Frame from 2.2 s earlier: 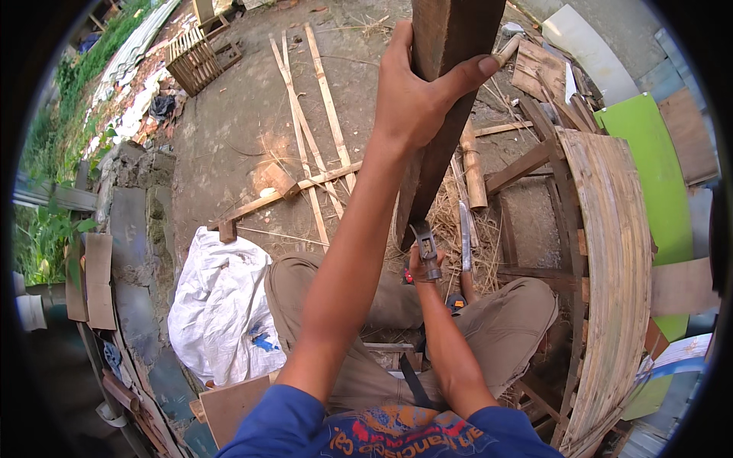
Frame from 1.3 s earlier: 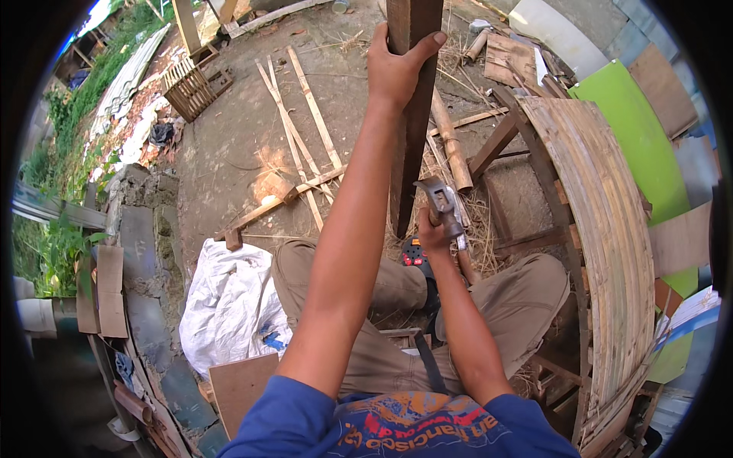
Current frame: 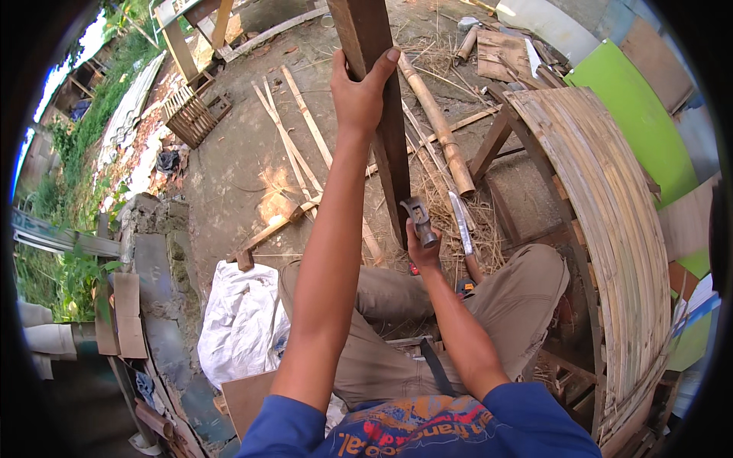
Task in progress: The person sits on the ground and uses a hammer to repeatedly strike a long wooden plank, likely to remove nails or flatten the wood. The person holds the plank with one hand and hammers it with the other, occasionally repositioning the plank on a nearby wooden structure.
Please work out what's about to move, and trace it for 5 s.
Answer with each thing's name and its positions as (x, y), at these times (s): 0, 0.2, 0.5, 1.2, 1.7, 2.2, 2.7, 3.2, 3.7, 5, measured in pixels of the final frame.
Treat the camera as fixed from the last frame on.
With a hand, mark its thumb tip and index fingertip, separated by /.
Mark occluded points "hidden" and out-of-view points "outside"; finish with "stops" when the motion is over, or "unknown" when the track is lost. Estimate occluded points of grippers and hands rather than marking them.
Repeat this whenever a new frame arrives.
long dark wooden plank: (385, 109) (379, 126) (369, 127) (358, 141) (348, 147) (335, 156) (333, 164) (324, 174) (326, 150) (331, 152)
claw hammer with wooden handle: (419, 224) (443, 192) (446, 245) (552, 233) (488, 209) (469, 241) (471, 253) (473, 277) (470, 253) (544, 221)
left hand: (398, 52)/(372, 51) (385, 50)/(346, 55) (370, 51)/(331, 62) (351, 59)/(314, 66) (340, 80)/(305, 80) (324, 93)/(295, 89) (300, 91)/(283, 90) (294, 106)/(272, 102) (309, 98)/(287, 97) (320, 81)/(280, 88)
right hand: (408, 226)/(412, 234) (425, 199)/(434, 201) (433, 247)/(442, 249) (518, 249)/(522, 248) (473, 223)/(471, 228) (465, 254)/(470, 249) (421, 370)/(438, 347) (491, 257)/(498, 256) (463, 267)/(478, 262) (546, 240)/(527, 259)

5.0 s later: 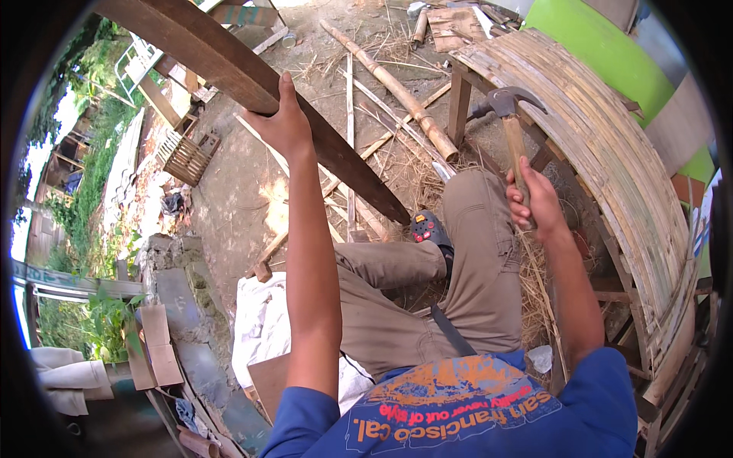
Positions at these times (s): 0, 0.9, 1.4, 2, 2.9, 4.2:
long dark wooden plank: (312, 132) (302, 133) (308, 133) (302, 139) (303, 136) (297, 147)
claw hammer with wooden handle: (514, 140) (447, 185) (409, 199) (423, 177) (414, 188) (460, 157)
left hand: (288, 75)/(259, 92) (271, 84)/(248, 103) (277, 83)/(252, 101) (269, 91)/(239, 112) (276, 92)/(238, 113) (273, 108)/(234, 124)
right hand: (523, 157)/(513, 181) (443, 196)/(428, 220) (409, 210)/(410, 232) (420, 196)/(413, 224) (410, 207)/(410, 230) (442, 178)/(428, 206)

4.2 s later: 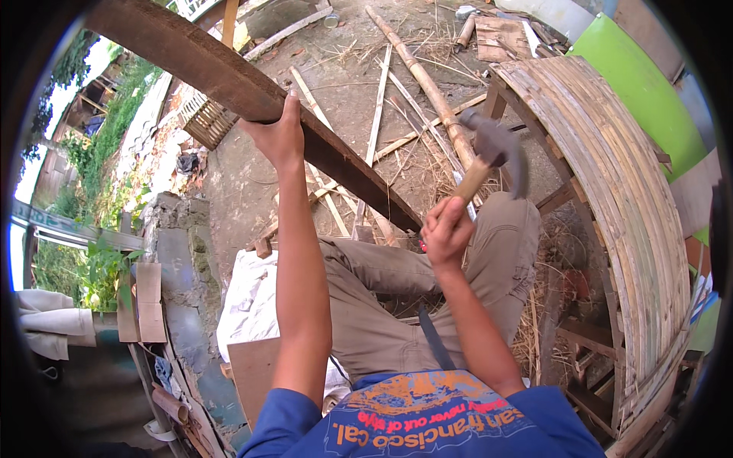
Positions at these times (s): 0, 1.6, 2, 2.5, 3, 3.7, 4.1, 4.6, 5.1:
long dark wooden plank: (312, 137) (309, 128) (303, 119) (301, 126) (294, 123) (296, 118) (311, 100) (306, 119) (312, 119)
claw hammer with wooden handle: (475, 177) (478, 187) (475, 167) (479, 182) (448, 188) (435, 201) (434, 210) (431, 223) (414, 203)
left hand: (292, 94)/(250, 104) (241, 97)/(275, 99) (242, 92)/(277, 93) (240, 94)/(269, 98) (235, 103)/(264, 96) (235, 91)/(266, 87) (273, 56)/(286, 67) (263, 79)/(276, 86) (269, 79)/(277, 88)
right hand: (453, 196)/(434, 221) (434, 207)/(431, 227) (434, 199)/(430, 214) (436, 202)/(433, 223) (424, 213)/(424, 227) (418, 219)/(418, 234) (413, 216)/(415, 221) (409, 216)/(412, 222) (407, 220)/(412, 228)

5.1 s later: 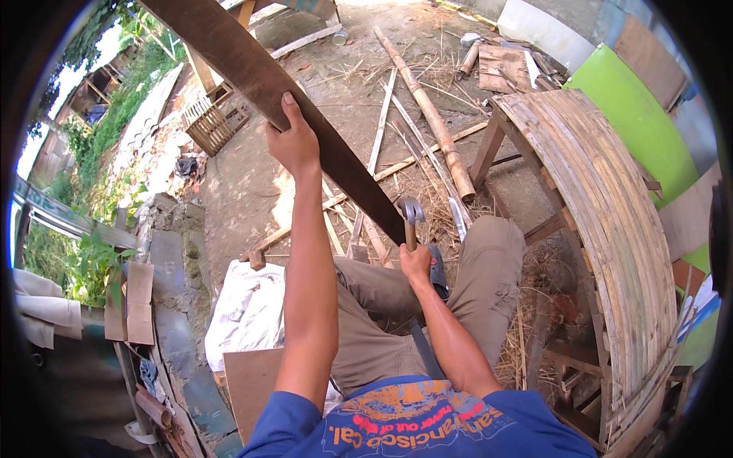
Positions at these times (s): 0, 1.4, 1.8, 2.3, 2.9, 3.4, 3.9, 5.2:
long dark wooden plank: (323, 140) (298, 140) (335, 118) (534, 136) (606, 238) (601, 282) (584, 272) (577, 308)
claw hammer with wooden handle: (410, 227) (440, 222) (462, 233) (594, 319) (599, 364) (565, 384) (554, 386) (462, 378)
left hand: (286, 96)/(291, 105) (266, 116)/(283, 117) (287, 94)/(310, 80) outside/(561, 45) (609, 192)/(608, 248) (629, 258)/(627, 247) (630, 240)/(627, 238) (645, 277)/(636, 273)
right hand: (402, 242)/(407, 250) (422, 235)/(420, 250) (441, 239)/(438, 254) (565, 301)/(550, 321) (584, 345)/(567, 359) (554, 364)/(539, 378) (544, 370)/(529, 379) (457, 385)/(469, 389)

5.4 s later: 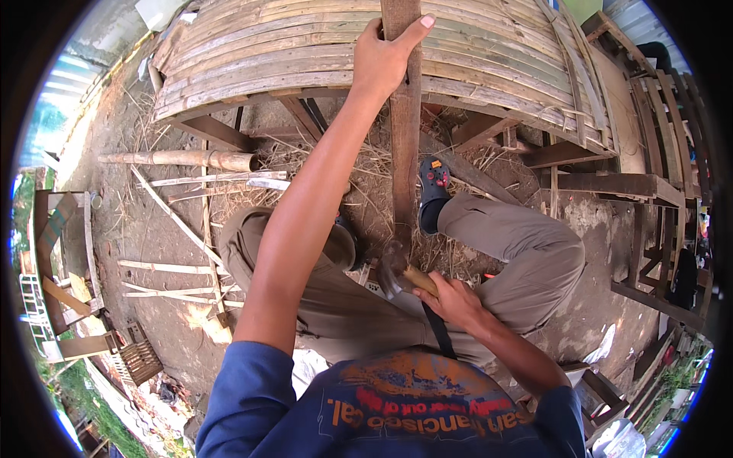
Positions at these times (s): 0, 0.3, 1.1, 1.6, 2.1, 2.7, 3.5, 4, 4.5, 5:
long dark wooden plank: (405, 114) (404, 116) (422, 131) (396, 118) (405, 126) (413, 123) (414, 129) stops
claw hammer with wooden handle: (415, 278) (420, 273) (437, 272) (432, 270) (428, 274) (435, 273) (410, 271) (400, 287) (413, 262) (411, 274)
left hand: (433, 22)/(411, 27) (427, 18)/(406, 28) (452, 24)/(403, 22) (406, 22)/(385, 22) (408, 51)/(389, 49) (444, 22)/(419, 14) (449, 51)/(409, 26) (446, 45)/(417, 29) (451, 51)/(414, 29) (451, 52)/(410, 29)
right hand: (415, 295)/(432, 279) (418, 289)/(434, 277) (435, 283)/(446, 280) (432, 281)/(442, 270) (426, 286)/(439, 273) (433, 281)/(444, 270) (408, 285)/(426, 270) (406, 297)/(425, 280) (408, 288)/(425, 274) (410, 284)/(431, 278)

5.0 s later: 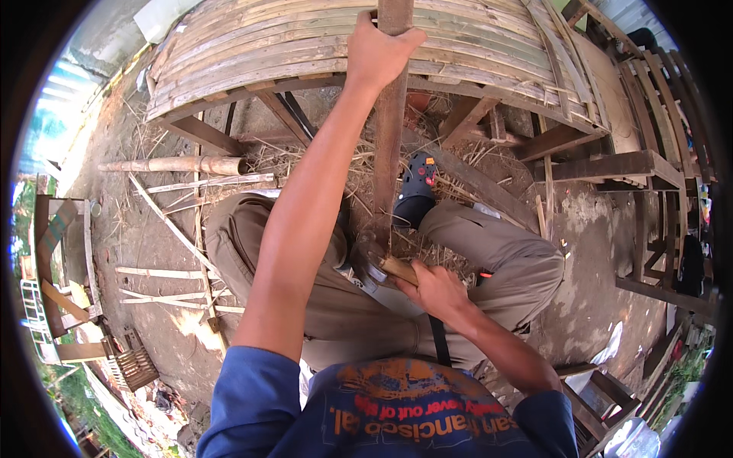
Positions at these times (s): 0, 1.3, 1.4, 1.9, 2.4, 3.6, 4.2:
long dark wooden plank: (389, 114) (391, 119) (389, 120) (390, 117) (391, 124) (408, 110) (414, 110)
claw hammer with wooden handle: (395, 268) (404, 250) (406, 266) (362, 260) (393, 270) (387, 222) (376, 220)
left hand: (416, 33)/(378, 19) (413, 29)/(386, 18) (413, 29)/(386, 18) (415, 29)/(389, 20) (417, 30)/(388, 17) (440, 48)/(395, 27) (452, 50)/(403, 27)
right hand: (394, 278)/(418, 272) (406, 261)/(407, 285) (407, 272)/(404, 294) (367, 257)/(362, 273) (391, 274)/(392, 289) (385, 233)/(399, 251) (378, 233)/(391, 250)

